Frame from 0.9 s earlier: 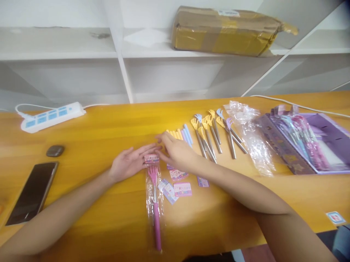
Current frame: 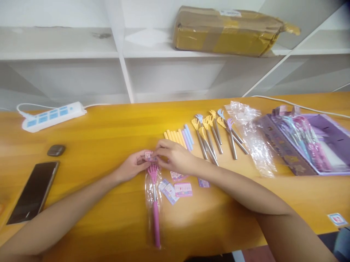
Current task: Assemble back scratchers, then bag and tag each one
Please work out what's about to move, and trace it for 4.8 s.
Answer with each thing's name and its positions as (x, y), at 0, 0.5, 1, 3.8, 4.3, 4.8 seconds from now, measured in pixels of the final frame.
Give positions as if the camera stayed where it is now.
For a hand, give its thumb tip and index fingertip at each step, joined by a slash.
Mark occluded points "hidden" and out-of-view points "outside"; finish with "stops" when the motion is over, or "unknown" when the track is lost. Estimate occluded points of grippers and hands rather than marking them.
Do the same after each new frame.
pink back scratcher in clear tagged bag: (155, 199) (152, 200) (155, 179) hidden hidden hidden
left hand: (153, 162)/(157, 155) (151, 159)/(157, 155) (138, 145)/(142, 141) unknown
right hand: (157, 158)/(154, 159) (153, 161)/(151, 150) (157, 163)/(155, 161) (211, 134)/(206, 137) (212, 134)/(207, 137) (216, 112)/(215, 116)

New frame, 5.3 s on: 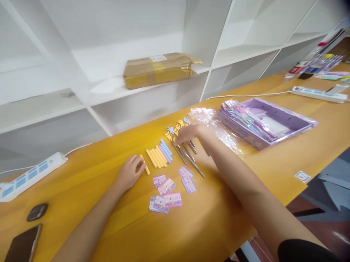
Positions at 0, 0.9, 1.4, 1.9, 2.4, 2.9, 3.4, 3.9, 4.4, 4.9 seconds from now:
yellow handle sleeve: (145, 164) (136, 163) (135, 163) (133, 161) (133, 161) (132, 162) (132, 164) stops
telescopic metal scratcher with yellow claw: (191, 159) (162, 136) (156, 132) (154, 133) (150, 135) (147, 137) (146, 138) (144, 141) (140, 143) (141, 145)
left hand: (144, 164)/(143, 166) (138, 163)/(139, 165) (136, 162)/(138, 165) (136, 160)/(138, 161) (138, 159)/(138, 163) (138, 159)/(137, 165) (138, 159)/(136, 166) stops
right hand: (175, 146)/(185, 142) (164, 119)/(166, 126) (165, 113)/(164, 121) (163, 114)/(163, 123) (160, 116)/(161, 127) (157, 118)/(158, 128) (156, 120)/(157, 130) (153, 126)/(152, 136) stops

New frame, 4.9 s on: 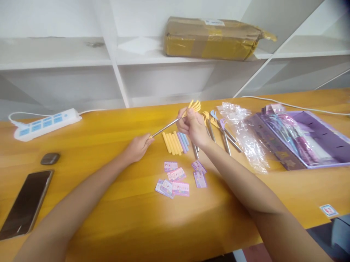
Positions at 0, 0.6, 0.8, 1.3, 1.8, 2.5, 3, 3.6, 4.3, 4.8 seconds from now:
yellow handle sleeve: (144, 141) (144, 141) (145, 141) (144, 141) (146, 142) (150, 147) (151, 147) (154, 151) stops
telescopic metal scratcher with yellow claw: (176, 121) (175, 122) (174, 123) (173, 126) (171, 128) (174, 135) (175, 135) (175, 140) (174, 142) (172, 143)
left hand: (153, 138)/(146, 144) (153, 139)/(147, 144) (153, 139)/(147, 145) (154, 139)/(148, 145) (154, 139)/(148, 145) (162, 148)/(151, 150) (162, 149)/(150, 151) (164, 150)/(153, 154) stops
right hand: (191, 107)/(179, 118) (185, 111)/(176, 121) (186, 112)/(176, 122) (182, 116)/(173, 126) (176, 120)/(170, 130) (188, 116)/(168, 128) (182, 117)/(178, 133) (192, 110)/(192, 132) (187, 115)/(187, 135) (184, 116)/(183, 135)

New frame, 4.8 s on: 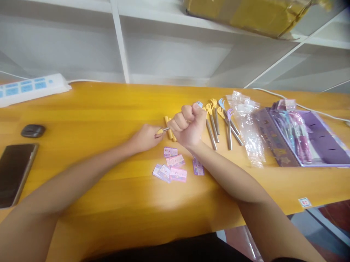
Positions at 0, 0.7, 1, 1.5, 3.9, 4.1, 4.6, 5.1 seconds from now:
yellow handle sleeve: (154, 134) (152, 132) (146, 95) (128, 89) hidden outside outside (128, 105)
telescopic metal scratcher with yellow claw: (176, 127) (174, 123) (204, 73) (193, 71) (198, 74) (226, 54) (229, 46) (183, 93)
left hand: (162, 134)/(152, 137) (158, 135)/(150, 135) (158, 97)/(150, 107) (148, 79)/(137, 101) unknown
right hand: (198, 94)/(190, 119) (192, 93)/(190, 119) outside/(199, 60) outside/(186, 43) outside outside outside (270, 21)/(201, 83)

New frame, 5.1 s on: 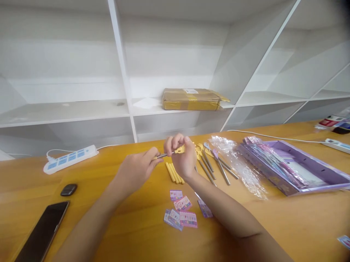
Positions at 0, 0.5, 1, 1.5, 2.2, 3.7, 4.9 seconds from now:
yellow handle sleeve: (145, 161) (146, 160) (145, 158) (86, 139) (84, 143) (79, 135) (134, 153)
telescopic metal scratcher with yellow claw: (171, 153) (173, 150) (174, 148) (179, 127) (186, 130) (188, 126) (166, 151)
left hand: (158, 160)/(156, 163) (157, 159)/(151, 165) (154, 156)/(148, 163) (96, 139)/(101, 137) (91, 143)/(94, 146) (90, 135)/(92, 134) (139, 151)/(139, 160)
right hand: (186, 135)/(175, 150) (184, 131)/(174, 150) (189, 129)/(179, 146) (259, 105)/(252, 119) (274, 107)/(269, 118) (280, 113)/(277, 115) (174, 140)/(159, 152)

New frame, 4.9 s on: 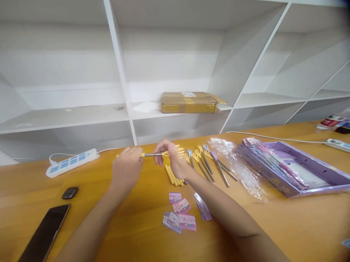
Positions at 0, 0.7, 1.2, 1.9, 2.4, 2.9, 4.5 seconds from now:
yellow handle sleeve: (133, 156) (83, 141) (61, 144) (60, 143) (68, 142) (61, 145) (156, 171)
telescopic metal scratcher with yellow claw: (163, 154) (158, 131) (159, 131) (160, 132) (165, 133) (168, 132) (150, 152)
left hand: (138, 154)/(138, 162) (90, 144)/(90, 148) (69, 147)/(64, 150) (67, 145)/(64, 149) (73, 145)/(70, 149) (66, 148)/(61, 153) (157, 167)/(156, 169)
right hand: (170, 143)/(156, 154) (218, 114)/(208, 124) (239, 110)/(230, 120) (244, 114)/(238, 119) (247, 113)/(243, 120) (259, 113)/(250, 112) (171, 147)/(172, 153)

